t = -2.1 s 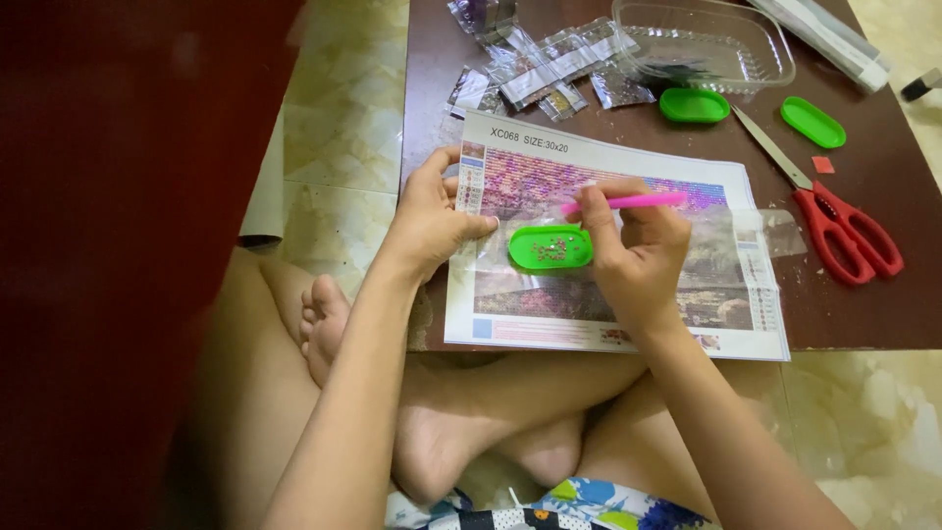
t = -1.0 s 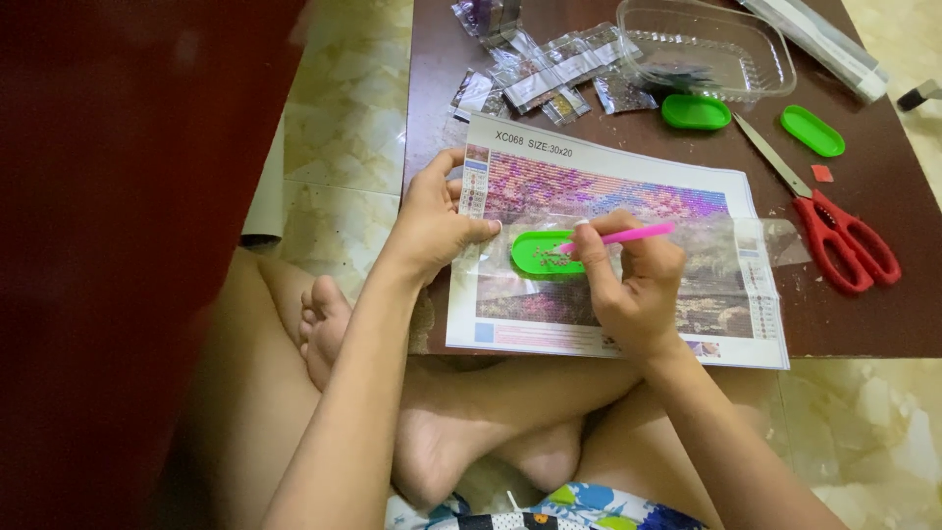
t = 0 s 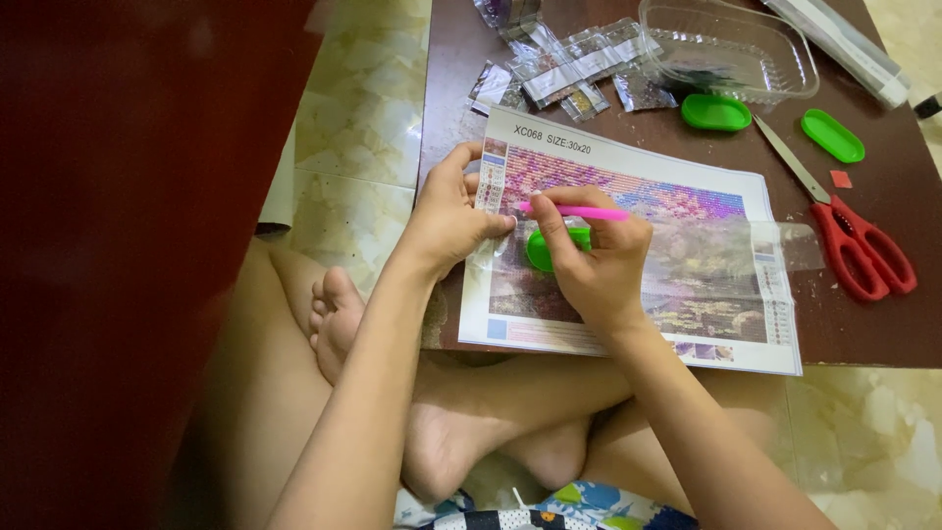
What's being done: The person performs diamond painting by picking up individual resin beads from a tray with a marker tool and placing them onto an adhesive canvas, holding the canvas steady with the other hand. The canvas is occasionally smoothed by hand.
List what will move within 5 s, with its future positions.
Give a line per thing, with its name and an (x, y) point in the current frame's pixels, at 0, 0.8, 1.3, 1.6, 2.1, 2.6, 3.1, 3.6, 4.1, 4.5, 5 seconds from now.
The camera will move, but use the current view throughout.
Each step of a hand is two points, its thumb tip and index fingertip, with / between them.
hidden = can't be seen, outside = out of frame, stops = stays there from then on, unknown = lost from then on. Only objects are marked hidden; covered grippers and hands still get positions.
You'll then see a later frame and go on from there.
pink diamond painting pen: (570, 211) (568, 211) (568, 211) (566, 212) (564, 213) (563, 211) (563, 210) (568, 210) (567, 209) (653, 207) (646, 255)
right hand: (538, 200)/(534, 207) (536, 200)/(533, 207) (534, 201)/(530, 208) (535, 201)/(531, 209) (531, 203)/(528, 212) (531, 201)/(526, 209) (532, 201)/(528, 209) (535, 199)/(530, 204) (536, 197)/(530, 204) (615, 191)/(605, 187) (612, 245)/(606, 253)

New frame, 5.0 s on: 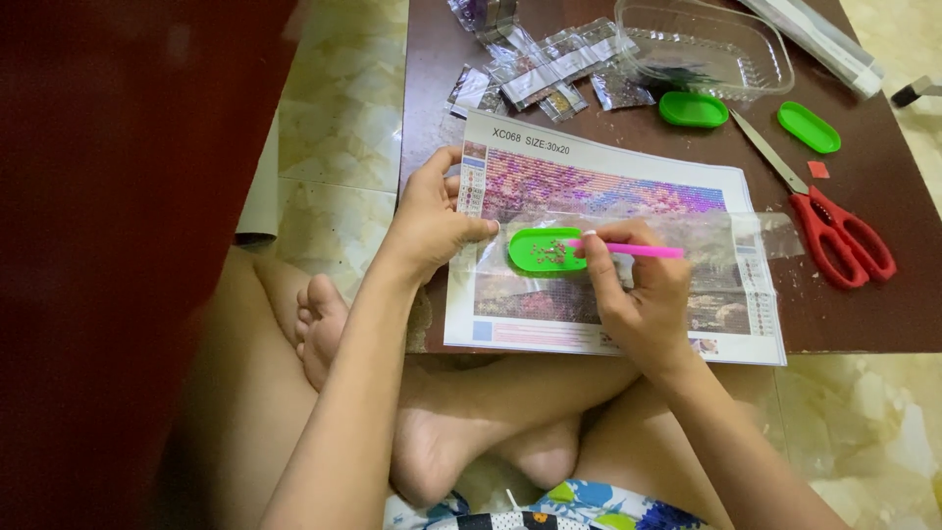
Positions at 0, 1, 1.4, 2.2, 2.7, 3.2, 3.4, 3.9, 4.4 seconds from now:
pink diamond painting pen: (623, 249) (608, 208) (575, 206) (571, 205) (572, 202) (624, 225) (622, 225) (627, 214) (577, 199)
right hand: (590, 240)/(584, 249) (568, 195)/(563, 203) (542, 199)/(538, 207) (538, 193)/(532, 205) (539, 194)/(531, 201) (592, 210)/(583, 228) (593, 212)/(583, 233) (597, 201)/(584, 218) (545, 189)/(539, 200)

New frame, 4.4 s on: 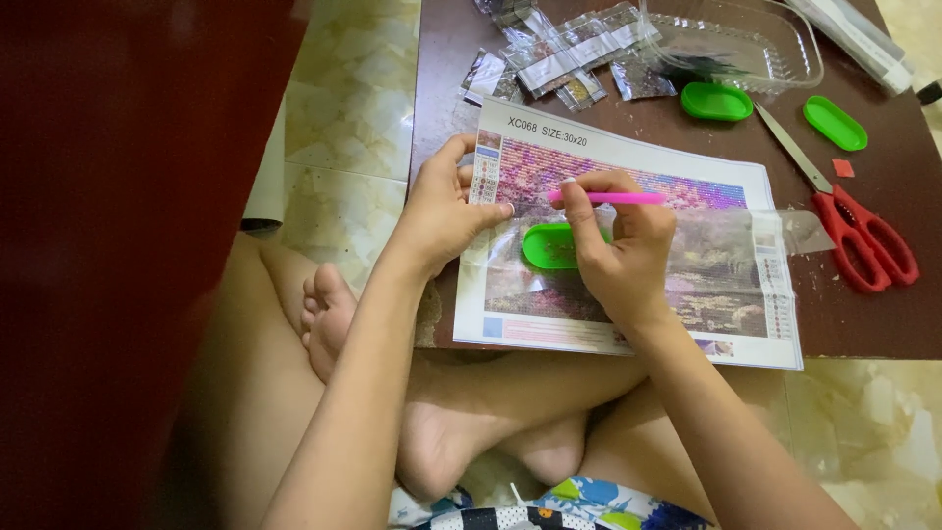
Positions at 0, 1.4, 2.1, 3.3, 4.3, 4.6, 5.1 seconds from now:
pink diamond painting pen: (602, 197) (598, 203) (671, 204) (666, 219) (604, 191) stops
right hand: (568, 185)/(561, 196) (565, 188)/(557, 201) (636, 187)/(619, 200) (635, 204)/(618, 219) (568, 183)/(562, 191) stops

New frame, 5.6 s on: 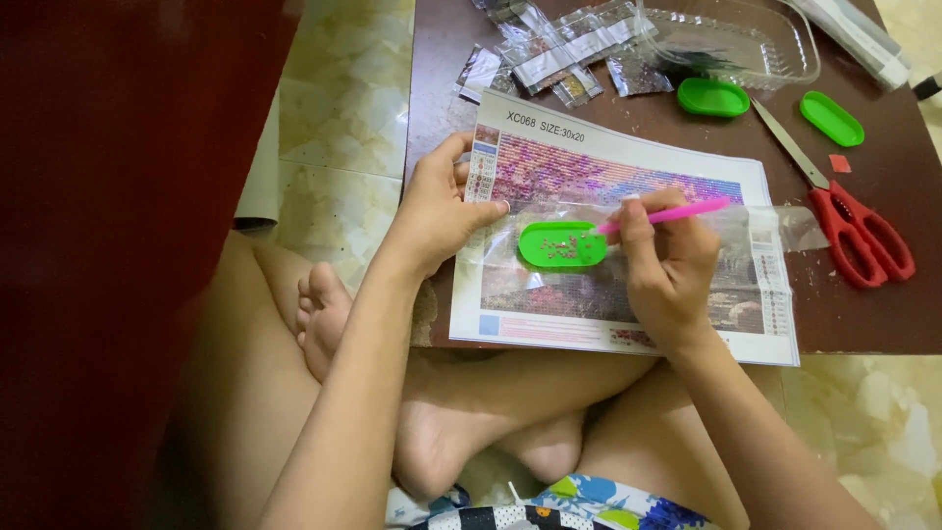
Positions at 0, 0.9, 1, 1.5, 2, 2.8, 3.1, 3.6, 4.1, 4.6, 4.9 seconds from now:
pink diamond painting pen: (659, 216) (648, 221) (652, 213) (610, 180) (603, 181) (613, 178) (583, 226) (575, 229) (577, 228) (575, 230) (575, 235)
right hand: (628, 201)/(609, 221) (612, 210)/(604, 227) (615, 202)/(606, 219) (569, 168)/(565, 179) (564, 169)/(557, 180) (578, 167)/(567, 173) (560, 209)/(541, 189) (554, 224)/(529, 199) (554, 219)/(530, 199) (552, 223)/(528, 203) (552, 228)/(527, 205)

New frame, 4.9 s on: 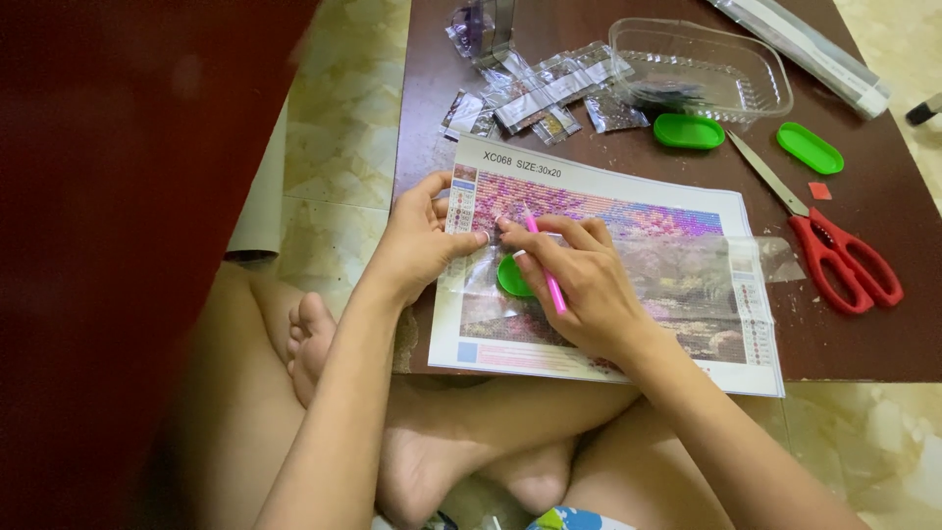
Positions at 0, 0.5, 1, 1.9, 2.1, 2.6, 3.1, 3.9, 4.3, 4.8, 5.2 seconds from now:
pink diamond painting pen: (545, 261) (542, 261) (546, 256) (542, 257) (542, 257) (552, 253) (603, 234) (618, 259) (613, 262) (620, 249) (555, 221)
left hand: (488, 244)/(474, 178) (485, 245)/(474, 178) (486, 245)/(475, 181) (486, 244)/(475, 179) (486, 243)/(475, 178) (492, 240)/(477, 186) (491, 232)/(477, 205) (489, 235)/(477, 204) (489, 237)/(478, 206) (488, 235)/(477, 201) (486, 233)/(473, 198)
right hand: (522, 254)/(498, 233) (518, 255)/(496, 239) (524, 249)/(500, 234) (521, 254)/(496, 234) (520, 255)/(496, 237) (528, 247)/(507, 223) (580, 216)/(564, 191) (581, 249)/(578, 260) (576, 248)/(576, 265) (582, 233)/(576, 249) (511, 210)/(514, 219)

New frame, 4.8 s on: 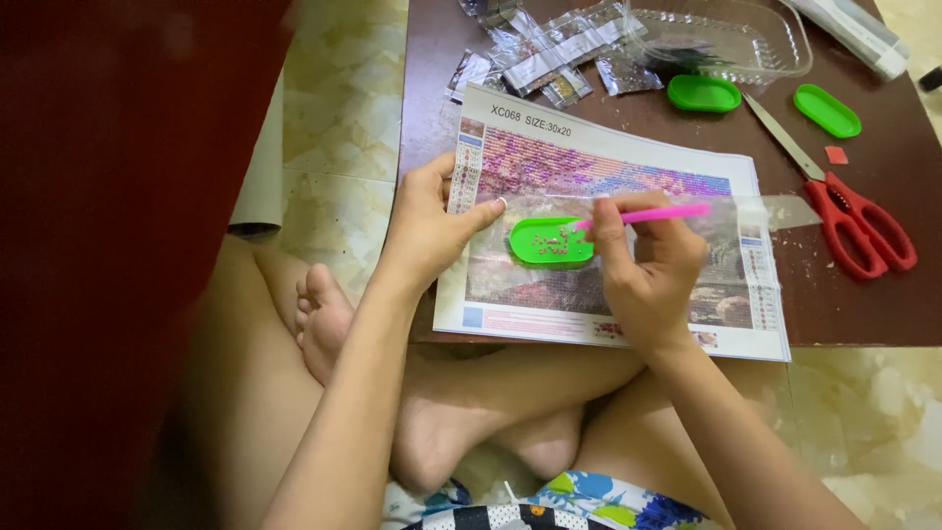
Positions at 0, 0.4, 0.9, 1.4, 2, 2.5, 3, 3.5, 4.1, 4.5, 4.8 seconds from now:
pink diamond painting pen: (639, 216) (574, 188) (562, 192) (559, 192) (554, 194) (555, 194) (554, 193) (662, 184) (636, 236) stops
right hand: (601, 201)/(594, 217) (529, 177)/(531, 185) (521, 182)/(519, 187) (517, 183)/(518, 186) (514, 186)/(516, 191) (513, 185)/(515, 190) (514, 185)/(516, 190) (617, 160)/(613, 162) (595, 218)/(592, 235) (586, 227)/(588, 244) (588, 223)/(587, 242)

